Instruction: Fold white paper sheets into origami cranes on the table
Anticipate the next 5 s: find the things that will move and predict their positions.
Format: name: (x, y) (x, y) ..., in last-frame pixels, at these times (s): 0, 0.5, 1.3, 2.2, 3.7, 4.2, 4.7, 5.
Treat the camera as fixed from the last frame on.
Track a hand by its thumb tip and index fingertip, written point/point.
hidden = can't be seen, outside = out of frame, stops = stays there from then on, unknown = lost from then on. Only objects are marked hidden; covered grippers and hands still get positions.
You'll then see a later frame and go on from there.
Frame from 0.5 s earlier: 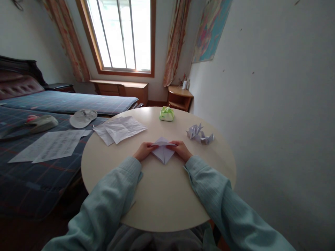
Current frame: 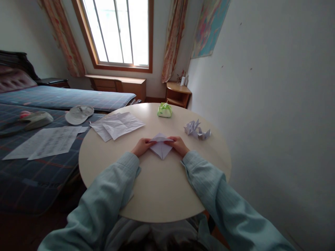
partly folded white origami paper: (161, 146) (161, 142) (161, 141) (155, 139) (160, 140) (160, 139) (163, 138) (164, 137)
left hand: (158, 142)/(156, 146) (154, 136)/(154, 144) (154, 138)/(154, 136) (147, 137)/(149, 135) (152, 136)/(154, 140) stops
right hand: (164, 142)/(164, 142) (168, 136)/(166, 141) (168, 136)/(168, 139) (166, 139)/(166, 138) (168, 135)/(168, 139) (170, 134)/(169, 138) (172, 133)/(171, 137) (172, 133)/(172, 136)

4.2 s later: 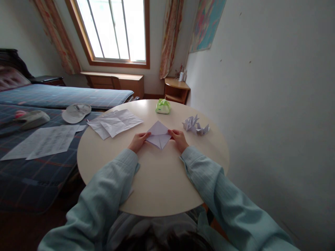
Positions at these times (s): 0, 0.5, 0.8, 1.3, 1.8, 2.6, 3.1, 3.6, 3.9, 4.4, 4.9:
left hand: (151, 133)/(153, 136) (151, 133)/(152, 135) (152, 133)/(151, 135) (152, 134)/(149, 135) (151, 135)/(149, 134) (151, 133)/(149, 135) (151, 133)/(151, 134) (151, 132)/(152, 135) (151, 132)/(151, 134) (151, 133)/(146, 134) (151, 133)/(148, 134)

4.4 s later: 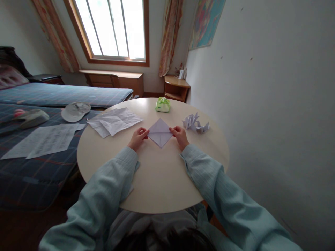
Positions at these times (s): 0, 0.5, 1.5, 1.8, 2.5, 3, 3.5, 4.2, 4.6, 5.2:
right hand: (170, 128)/(172, 132) (169, 129)/(172, 132) (168, 129)/(170, 131) (168, 129)/(170, 131) (168, 129)/(170, 132) (169, 128)/(170, 132) (168, 129)/(170, 132) (163, 136)/(165, 136) (164, 134)/(164, 134) (168, 131)/(168, 131)

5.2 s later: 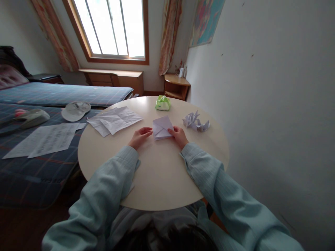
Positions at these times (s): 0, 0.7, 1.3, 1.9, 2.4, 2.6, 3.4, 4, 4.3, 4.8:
partly folded white origami paper: (163, 128) (160, 129) (160, 130) (160, 130) (159, 130) stops
left hand: (153, 132)/(152, 130) (155, 135)/(154, 131) (154, 134)/(154, 131) (154, 134)/(154, 132) (153, 134)/(154, 132) (153, 135)/(154, 133) (159, 142)/(162, 138) stops
right hand: (168, 129)/(168, 130) (166, 131)/(167, 131) (166, 131)/(167, 131) (166, 131)/(166, 131) (167, 130)/(168, 131) (167, 133)/(168, 134) (166, 136)/(166, 133) (166, 138)/(167, 138) (166, 138)/(168, 138) (168, 133)/(170, 134)

